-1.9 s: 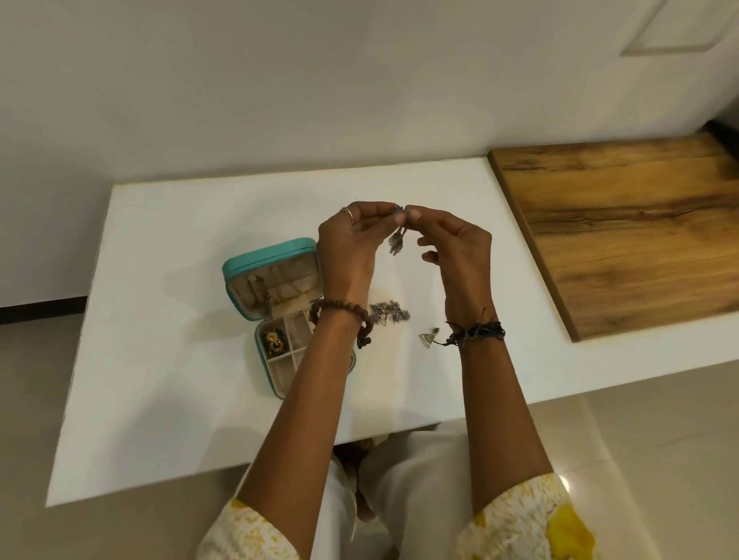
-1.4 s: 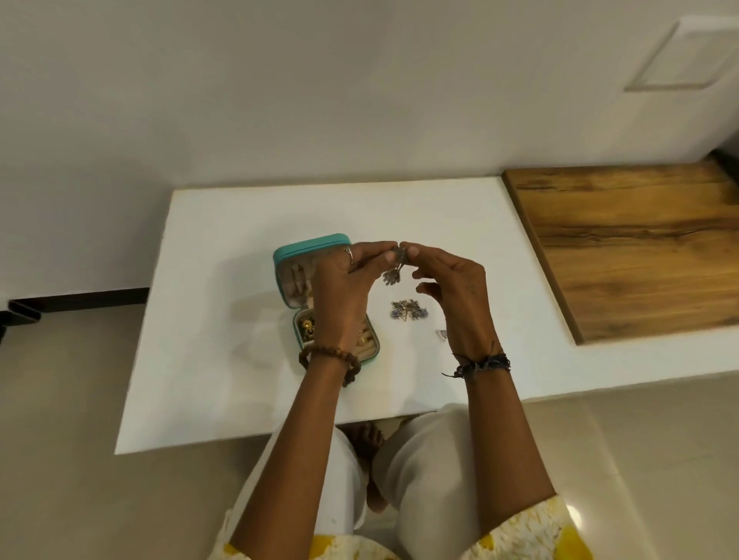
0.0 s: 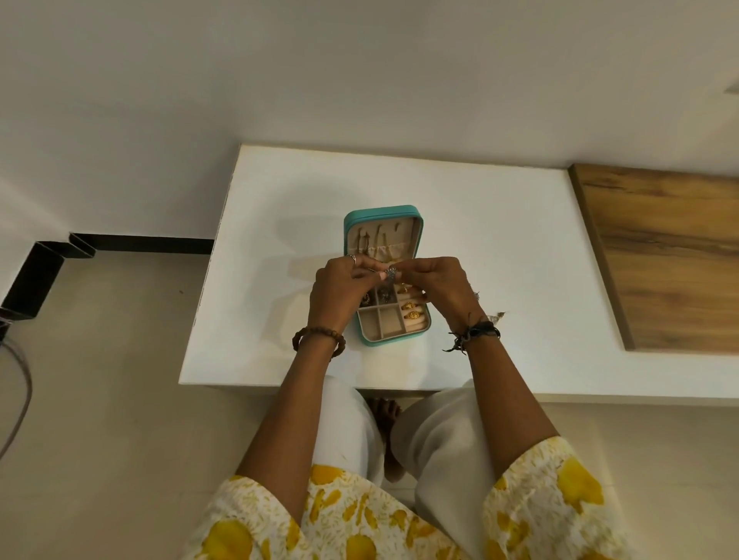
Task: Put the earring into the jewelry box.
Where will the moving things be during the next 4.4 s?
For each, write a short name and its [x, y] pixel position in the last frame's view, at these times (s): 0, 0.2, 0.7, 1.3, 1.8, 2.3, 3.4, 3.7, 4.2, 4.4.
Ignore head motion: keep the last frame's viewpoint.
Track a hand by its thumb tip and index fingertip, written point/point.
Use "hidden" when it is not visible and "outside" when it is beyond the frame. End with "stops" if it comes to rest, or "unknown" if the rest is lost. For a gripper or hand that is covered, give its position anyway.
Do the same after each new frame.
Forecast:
silver dangling earring: [470, 292] [470, 292] [470, 292] [470, 292] hidden hidden [472, 292] [472, 288] [488, 267] [490, 262]
left hand: [385, 272]/[384, 269] [379, 273]/[378, 272] [373, 276]/[376, 273] [379, 270]/[374, 267] [359, 274]/[355, 273] [343, 285]/[350, 287] [461, 280]/[461, 278] [458, 274]/[462, 275] [471, 265]/[477, 256] [465, 267]/[471, 261]
right hand: [400, 272]/[394, 267] [395, 280]/[389, 274] [390, 276]/[383, 273] [405, 268]/[401, 272] [414, 270]/[409, 270] [431, 312]/[426, 311] [477, 295]/[475, 292] [480, 281]/[477, 281] [500, 255]/[491, 258] [503, 252]/[494, 255]

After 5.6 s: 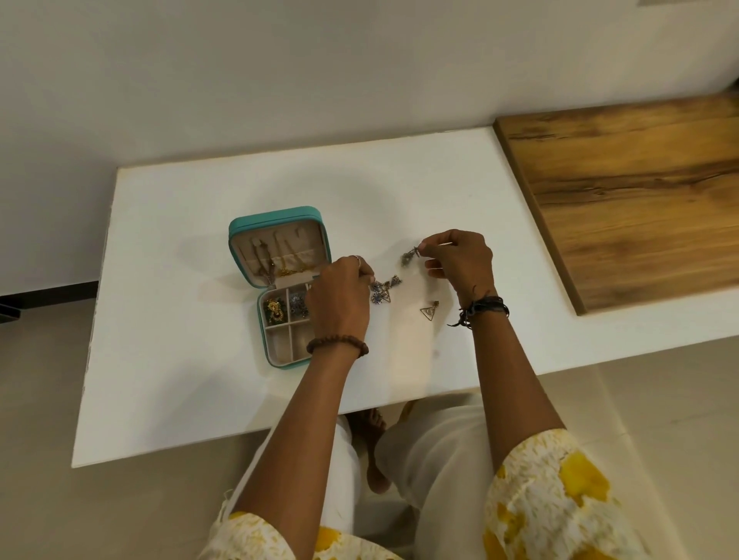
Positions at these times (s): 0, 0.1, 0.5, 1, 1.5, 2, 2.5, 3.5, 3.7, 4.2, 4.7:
silver dangling earring: [383, 289] [383, 289] [383, 289] [378, 295] [388, 283] [383, 281] [380, 288] [375, 275] [375, 264] [381, 253] [391, 241]
triangular earring: [385, 294] [385, 294] [385, 294] [385, 295] [385, 295] [387, 288] [386, 292] [403, 319] stops
left hand: [364, 270]/[371, 272] [361, 271]/[368, 274] [353, 276]/[362, 271] [353, 273]/[358, 258] [372, 286]/[370, 281] [378, 284]/[372, 285] [370, 278]/[370, 281] [382, 276]/[375, 272] [388, 261]/[378, 259] [380, 233]/[382, 222] [383, 220]/[382, 220]
right hand: [423, 249]/[424, 248] [427, 258]/[428, 255] [437, 254]/[433, 247] [377, 284]/[377, 276] [398, 264]/[397, 268] [398, 289]/[389, 278] [397, 279]/[381, 281] [402, 275]/[401, 267] [391, 260]/[386, 259] [394, 229]/[384, 235] [405, 213]/[390, 214]

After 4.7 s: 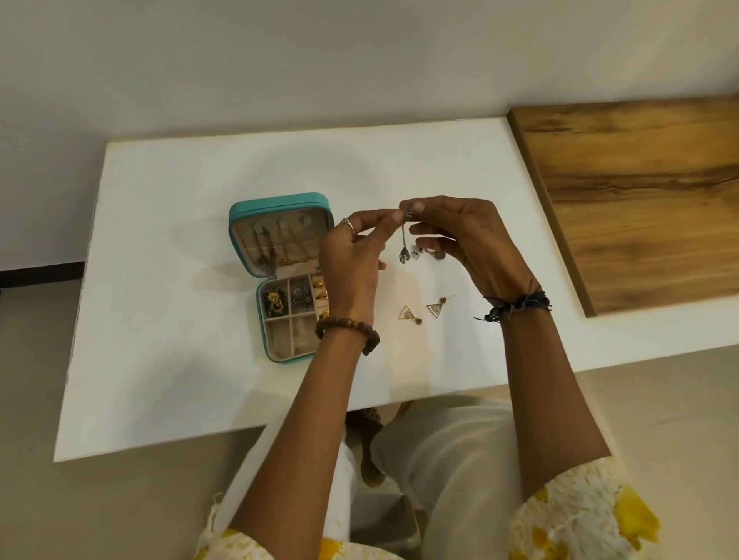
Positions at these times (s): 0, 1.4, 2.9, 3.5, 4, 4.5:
silver dangling earring: [426, 252] [424, 252] [348, 250] [287, 318] [293, 320] [290, 326]
silver dangling earring: [405, 233] [403, 219] [311, 264] [259, 325] [259, 335] [264, 333]
left hand: [396, 210]/[395, 211] [397, 213]/[406, 211] [297, 250]/[297, 237] [247, 311]/[254, 295] [252, 318]/[259, 303] [247, 327]/[253, 311]
right hand: [419, 204]/[402, 204] [442, 264]/[429, 253] [364, 235]/[348, 232] [285, 305]/[277, 306] [292, 308]/[287, 309] [288, 316]/[285, 314]

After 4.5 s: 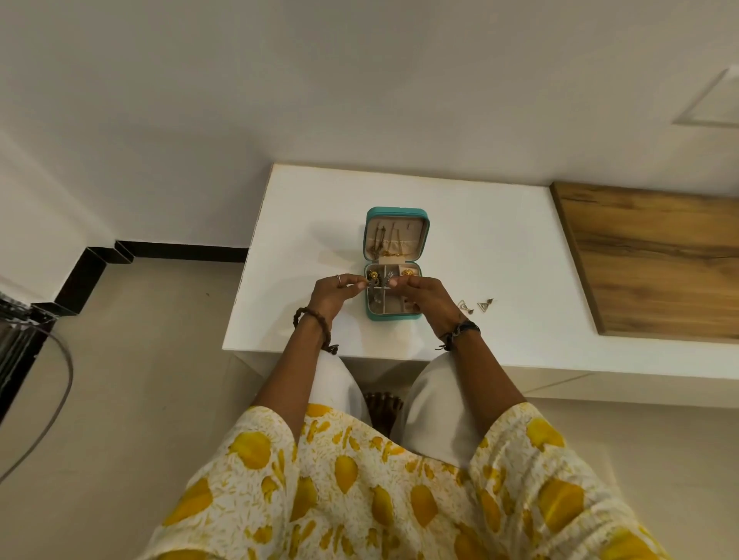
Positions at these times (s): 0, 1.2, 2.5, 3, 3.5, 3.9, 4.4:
silver dangling earring: [390, 288] [376, 296] hidden [375, 300] stops
triangular earring: [464, 306] [464, 306] [464, 306] [464, 306] [471, 308] [473, 293] [413, 275]
triangular earring: [485, 305] [485, 305] [485, 305] [485, 305] [482, 306] [489, 283] [433, 276]
left hand: [363, 283]/[363, 278] [372, 287]/[369, 281] [421, 279]/[417, 279] [466, 296]/[466, 296] [478, 304]/[475, 301] [473, 284]/[475, 286] [410, 268]/[409, 263]
right hand: [391, 280]/[385, 282] [381, 288]/[378, 290] [427, 276]/[427, 280] [505, 295]/[501, 297] [488, 300]/[485, 303] [494, 285]/[492, 281] [441, 274]/[446, 264]

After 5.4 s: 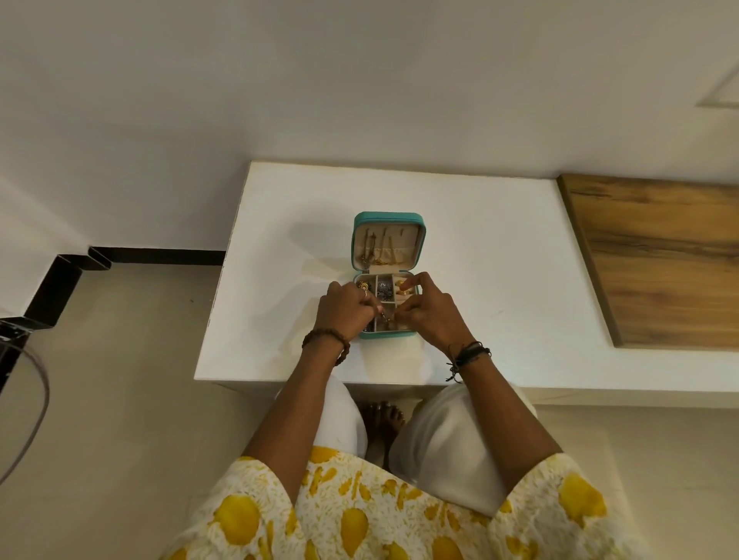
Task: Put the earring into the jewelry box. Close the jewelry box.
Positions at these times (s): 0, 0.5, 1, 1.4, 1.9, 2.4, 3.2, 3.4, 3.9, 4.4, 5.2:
teal jewelry box: [387, 274] [387, 274] [387, 274] [387, 274] [388, 274] [388, 274] [412, 259] [410, 263] [429, 273] [459, 368] [473, 430]
left hand: [377, 303]/[377, 303] [382, 300]/[379, 294] [379, 297]/[368, 289] [337, 281]/[339, 282] [355, 288]/[346, 255] [355, 285]/[348, 255] [361, 269]/[386, 266] [368, 276]/[421, 267] [372, 297]/[442, 269] [348, 296]/[482, 274] unknown
right hand: [392, 314]/[402, 289] [386, 310]/[396, 281] [390, 293]/[396, 270] [425, 284]/[425, 283] [426, 273]/[416, 269] [417, 280]/[415, 262] [435, 289]/[433, 263] [445, 286]/[438, 255] [520, 187]/[518, 123] [635, 339]/[612, 194] [493, 459]/[567, 348]

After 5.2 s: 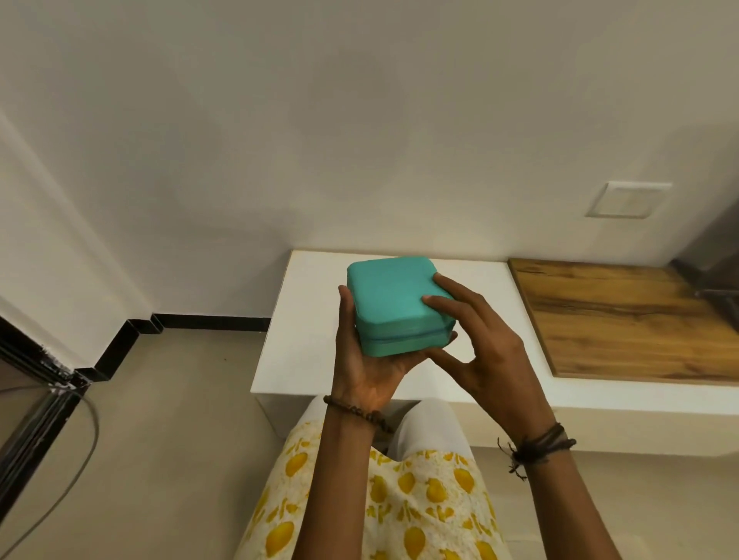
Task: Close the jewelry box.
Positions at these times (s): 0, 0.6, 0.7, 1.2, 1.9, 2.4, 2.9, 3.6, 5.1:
teal jewelry box: [400, 305] [402, 312] [405, 317] [409, 298] [420, 275] [414, 273] [395, 266] [396, 284] [400, 270]
left hand: [362, 294]/[415, 276] [380, 304]/[405, 283] [381, 311]/[406, 291] [381, 306]/[369, 279] [385, 294]/[379, 287] [394, 303]/[385, 302] [420, 302]/[409, 305] [344, 298]/[336, 290] [411, 311]/[395, 307]
right hand: [421, 349]/[429, 293] [450, 304]/[436, 293] [447, 290]/[438, 289] [420, 262]/[413, 267] [415, 238]/[408, 259] [413, 239]/[404, 255] [413, 242]/[406, 248] [412, 269]/[401, 267] [407, 270]/[430, 266]

